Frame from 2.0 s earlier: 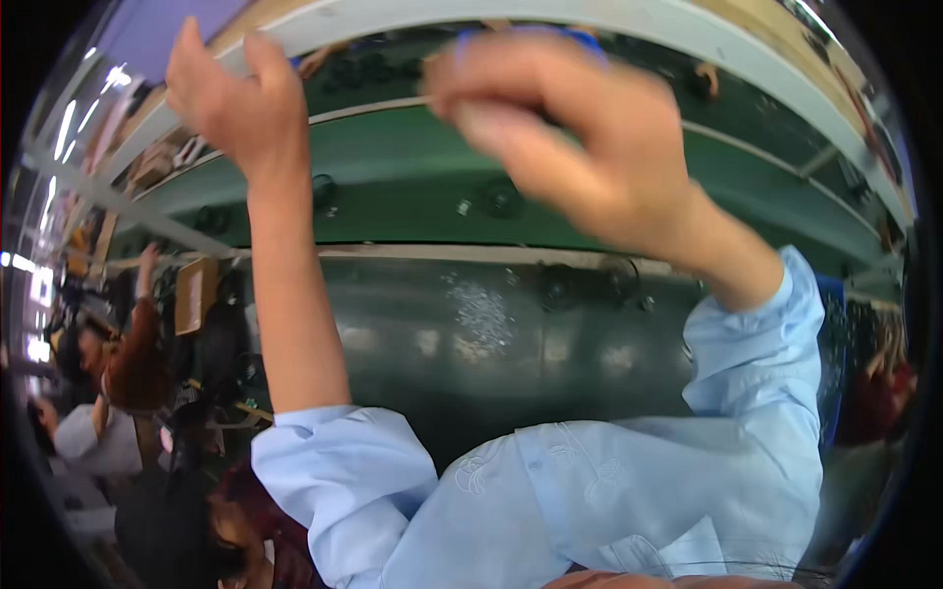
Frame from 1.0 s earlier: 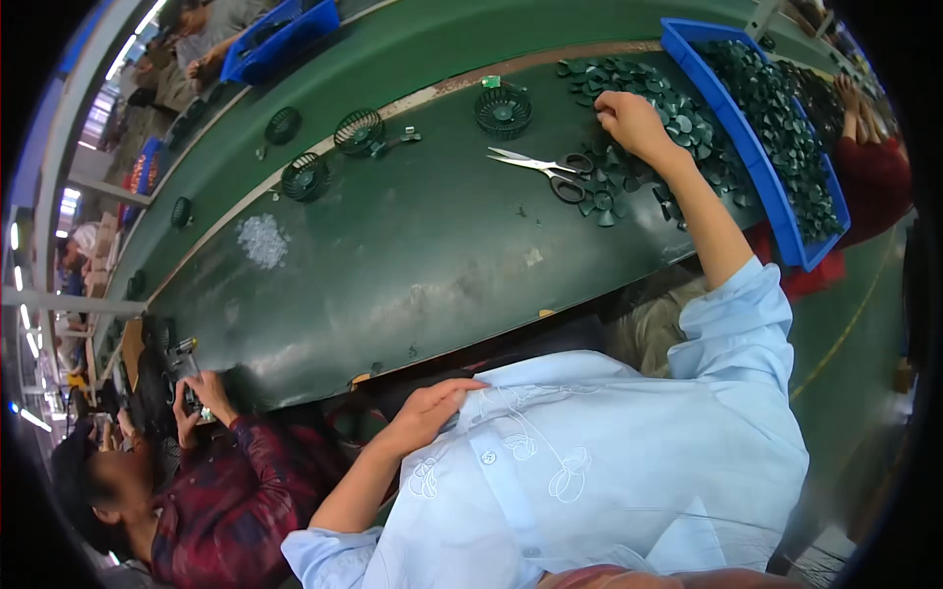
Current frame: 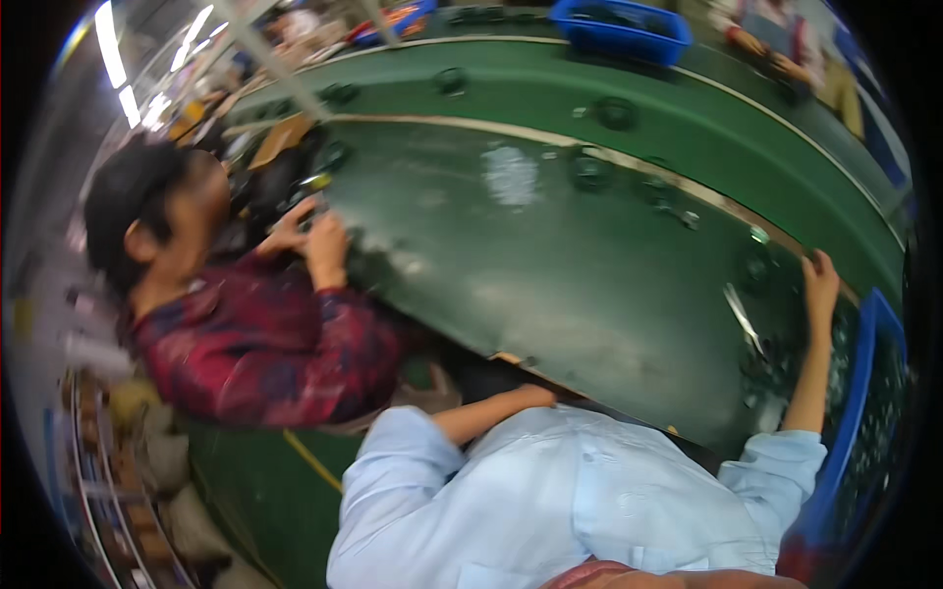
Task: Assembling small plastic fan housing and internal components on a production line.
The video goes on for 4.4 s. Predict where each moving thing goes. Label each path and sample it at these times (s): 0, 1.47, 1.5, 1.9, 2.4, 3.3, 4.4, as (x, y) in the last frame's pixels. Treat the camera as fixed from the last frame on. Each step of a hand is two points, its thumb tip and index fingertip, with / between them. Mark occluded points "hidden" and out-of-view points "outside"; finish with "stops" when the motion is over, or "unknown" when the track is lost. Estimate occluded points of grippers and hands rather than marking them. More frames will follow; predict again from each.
green fan housing with circuit board: (757, 265) (717, 288) (714, 284) (725, 280) (822, 190) stops
green fan housing with circuit board: (614, 112) (614, 112) (614, 112) (614, 112) (676, 134) (664, 256) (664, 253)
green plastic fan blade: hidden (747, 272) (744, 268) (738, 268) (822, 190) stops
green plastic fan blade: hidden hidden hidden hidden hidden (767, 280) (687, 221)
left hand: (544, 407)/(544, 402) (694, 296)/(694, 292) (690, 294)/(690, 287) (689, 300)/(686, 285) (672, 121)/(666, 105) (655, 230)/(654, 233) (650, 273)/(651, 268)
right hand: (807, 261)/(815, 251) (688, 322)/(708, 297) (684, 320)/(704, 293) (688, 318)/(699, 316) (806, 273)/(818, 259) (707, 337)/(709, 319) (650, 297)/(661, 274)

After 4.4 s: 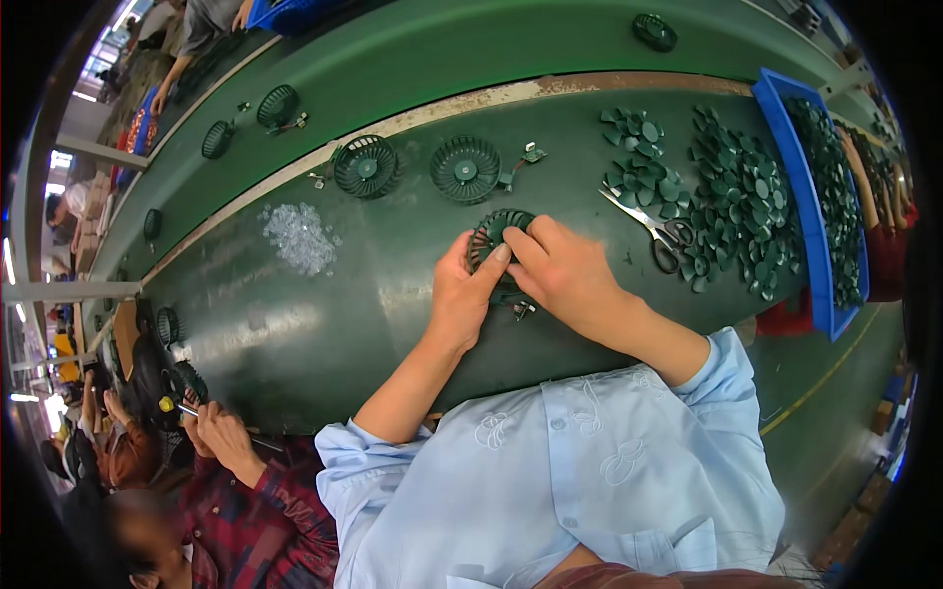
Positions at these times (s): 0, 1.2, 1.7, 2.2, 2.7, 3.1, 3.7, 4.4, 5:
green fan housing with circuit board: (504, 253) (575, 135) (648, 35) stops
green fan housing with circuit board: (466, 169) (466, 169) (474, 190) (491, 217) (497, 242) (519, 216) (579, 1) stops
green fan housing with circuit board: (277, 106) (277, 106) (277, 106) (277, 106) (277, 106) (277, 106) (377, 62) (449, 201) (478, 251)
green plastic fan blade: (505, 243) (574, 135) (648, 34) (648, 34) (648, 34) (648, 34) (648, 34) hidden hidden
green plastic fan blade: hidden hidden (632, 131) (529, 208) (497, 241) (519, 207) (579, 1) stops
green plastic fan blade: hidden hidden hidden (619, 117) (619, 117) (619, 117) (619, 111) (551, 259) (571, 242)
left hand: (506, 244)/(504, 231) (491, 221)/(468, 187) (457, 166)/(444, 165) (456, 196)/(490, 202) (495, 240)/(480, 213) (510, 220)/(493, 190) (357, 70)/(353, 76) (429, 185)/(444, 185) (450, 207)/(476, 211)
right hand: (523, 269)/(518, 240) (577, 151)/(582, 146) (653, 148)/(644, 122) (551, 231)/(551, 193) (532, 232)/(513, 181) (528, 237)/(527, 202) (608, 142)/(607, 116) (558, 262)/(547, 237) (574, 258)/(572, 221)

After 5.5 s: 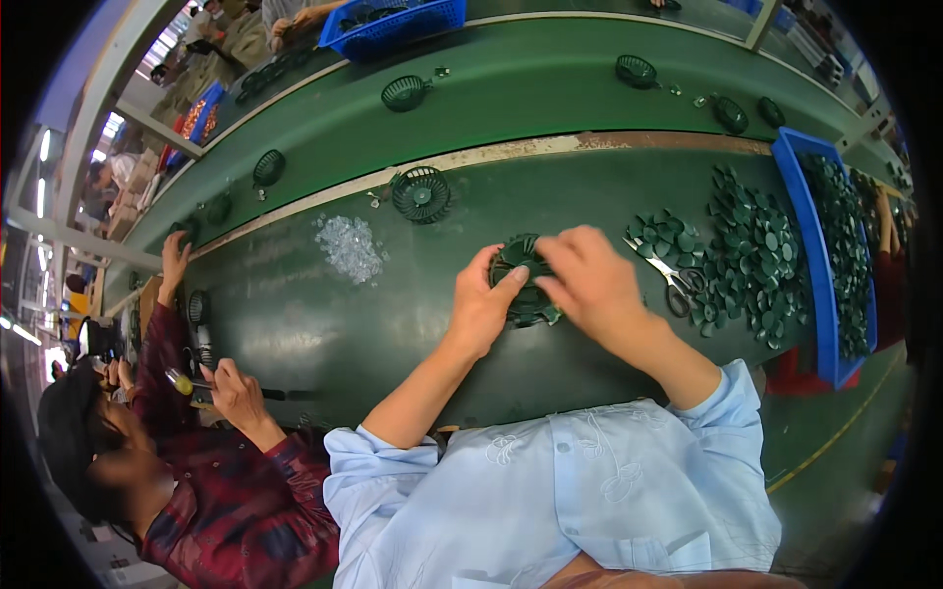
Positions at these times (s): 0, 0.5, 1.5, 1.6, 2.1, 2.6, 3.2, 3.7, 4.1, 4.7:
green fan housing with circuit board: (523, 277) (580, 165) (654, 101) stops
green fan housing with circuit board: (404, 93) (404, 93) (550, 224) (553, 236) (532, 258) (518, 268) (513, 277) (502, 276) (494, 264) (491, 260)
green plastic fan blade: (523, 268) (568, 175) (643, 93) (643, 93) (643, 93) hidden hidden hidden hidden hidden
green plastic fan blade: hidden hidden (617, 294) (617, 302) (595, 325) (604, 313) (582, 305) (503, 270) (498, 268) (496, 267)
left hand: (525, 267)/(520, 251) (541, 176)/(532, 168) (519, 269)/(526, 258) (514, 265)/(516, 249) (502, 233)/(506, 239) (485, 249)/(504, 257) (499, 259)/(518, 264) (520, 281)/(516, 265) (512, 275)/(508, 260) (514, 274)/(510, 259)
right hand: (546, 283)/(547, 247) (575, 186)/(596, 192) (601, 312)/(603, 285) (604, 313)/(608, 278) (592, 342)/(603, 322) (602, 343)/(608, 319) (594, 327)/(598, 303) (531, 302)/(526, 268) (538, 304)/(528, 265) (523, 288)/(519, 263)

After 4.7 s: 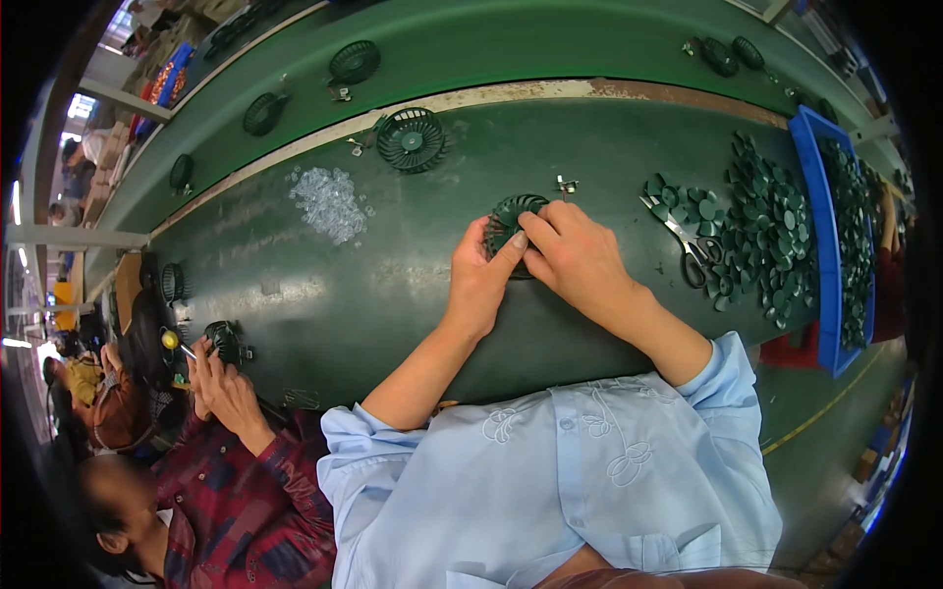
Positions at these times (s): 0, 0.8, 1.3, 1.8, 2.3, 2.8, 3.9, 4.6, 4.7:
green fan housing with circuit board: (411, 140) (411, 140) (411, 140) (465, 176) (484, 197) (524, 232) (538, 239) (603, 82) (618, 27)
green fan housing with circuit board: (520, 233) (517, 233) (542, 204) (764, 71) stops
green plastic fan blade: (517, 236) (521, 233) (553, 200) (688, 54) (688, 54) (688, 54) hidden hidden hidden
green plastic fan blade: hidden hidden hidden (669, 198) (690, 171) (620, 244) (536, 235) (583, 90) (601, 34)
left hand: (522, 235)/(516, 216) (511, 237)/(502, 214) (505, 216)/(484, 187) (492, 196)/(500, 162) (458, 177)/(448, 172) (491, 204)/(512, 213) (523, 231)/(522, 216) (478, 113)/(448, 90) (430, 85)/(406, 54)
right hand: (531, 251)/(529, 223) (544, 240)/(539, 190) (538, 215)/(552, 190) (673, 225)/(661, 189) (695, 177)/(697, 162) (633, 234)/(629, 214) (539, 261)/(533, 226) (590, 92)/(602, 107) (598, 56)/(601, 72)

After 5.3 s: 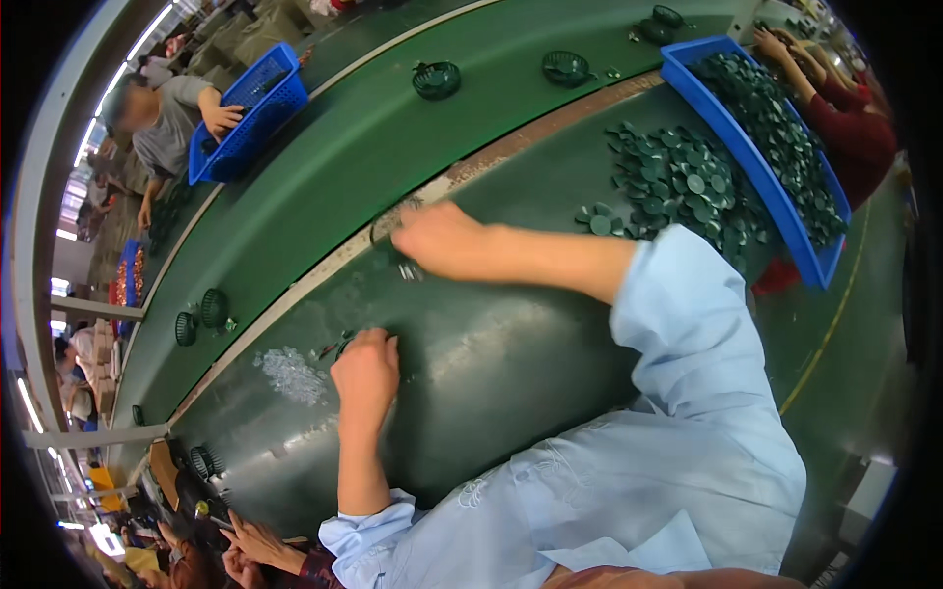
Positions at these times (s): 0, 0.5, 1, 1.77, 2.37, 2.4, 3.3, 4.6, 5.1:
green fan housing with circuit board: (395, 228) (487, 349) (426, 407) (415, 391) (436, 379) (442, 378) (591, 72) stops
green fan housing with circuit board: (361, 346) (366, 367) (366, 367) (366, 367) (366, 367) (366, 367) (384, 339) (430, 347) (419, 357)
green plastic fan blade: hidden (612, 127) (579, 182) (489, 319) (477, 335) (480, 336) (501, 95) hidden hidden
green plastic fan blade: hidden hidden hidden hidden hidden hidden (642, 181) (492, 338) (414, 379)
left hand: (385, 340)/(378, 336) (457, 308)/(447, 289) (444, 323)/(456, 320) (418, 335)/(448, 330) (458, 350)/(447, 332) (462, 351)/(451, 333) (363, 321)/(362, 305) (440, 330)/(440, 316) (406, 328)/(436, 321)
right hand: (420, 248)/(417, 242) (626, 132)/(620, 120) (609, 147)/(607, 122) (499, 355)/(479, 326) (475, 354)/(465, 322) (481, 359)/(474, 328) (651, 193)/(646, 164) (533, 318)/(515, 299) (478, 352)/(461, 328)

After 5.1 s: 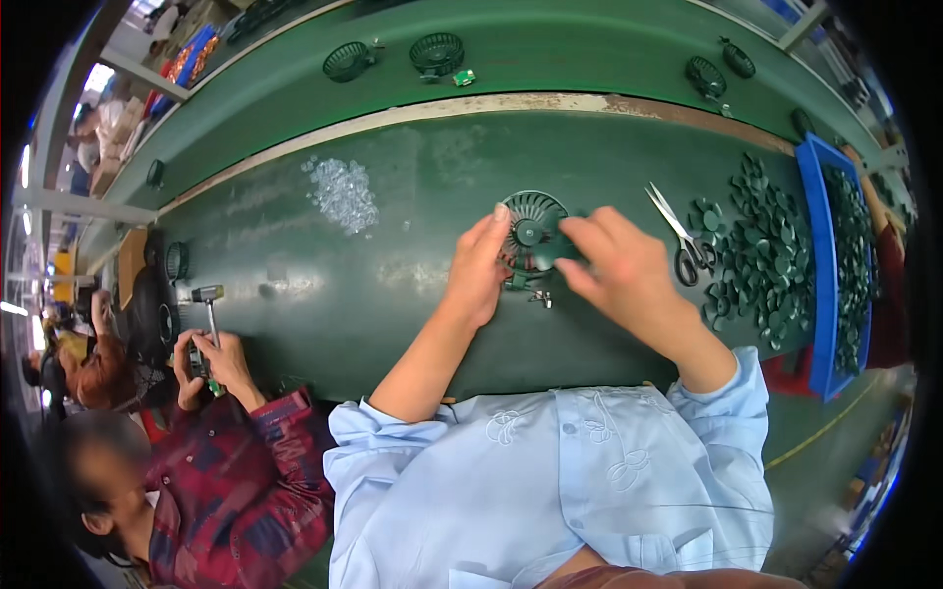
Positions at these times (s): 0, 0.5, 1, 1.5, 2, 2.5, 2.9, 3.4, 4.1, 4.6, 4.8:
green fan housing with circuit board: (530, 231) (538, 240) (649, 151) (742, 97) stops
green fan housing with circuit board: (436, 54) (436, 54) (436, 54) (461, 57) (493, 144) (514, 228) (517, 233) (519, 233) (544, 249) (628, 76) (638, 44)
green plastic fan blade: (550, 241) (537, 237) (627, 149) (727, 93) (727, 93) (727, 93) (727, 93) (727, 93) hidden hidden hidden
green plastic fan blade: hidden hidden hidden (744, 189) (623, 253) (594, 238) (597, 245) (590, 239) (543, 243) (630, 78) (638, 44)
left hand: (508, 203)/(535, 214) (526, 242)/(520, 222) (533, 158)/(510, 129) (457, 51)/(444, 62) (492, 122)/(499, 132) (496, 207)/(520, 216) (499, 213)/(518, 221) (497, 214)/(519, 222) (537, 249)/(525, 224) (525, 220)/(510, 197) (533, 226)/(523, 205)
right hand: (572, 263)/(575, 229) (549, 247)/(555, 203) (619, 154)/(630, 155) (736, 204)/(739, 194) (639, 244)/(631, 240) (600, 269)/(599, 234) (612, 261)/(608, 231) (599, 264)/(599, 232) (549, 257)/(557, 228) (650, 83)/(645, 92) (597, 75)/(598, 66)

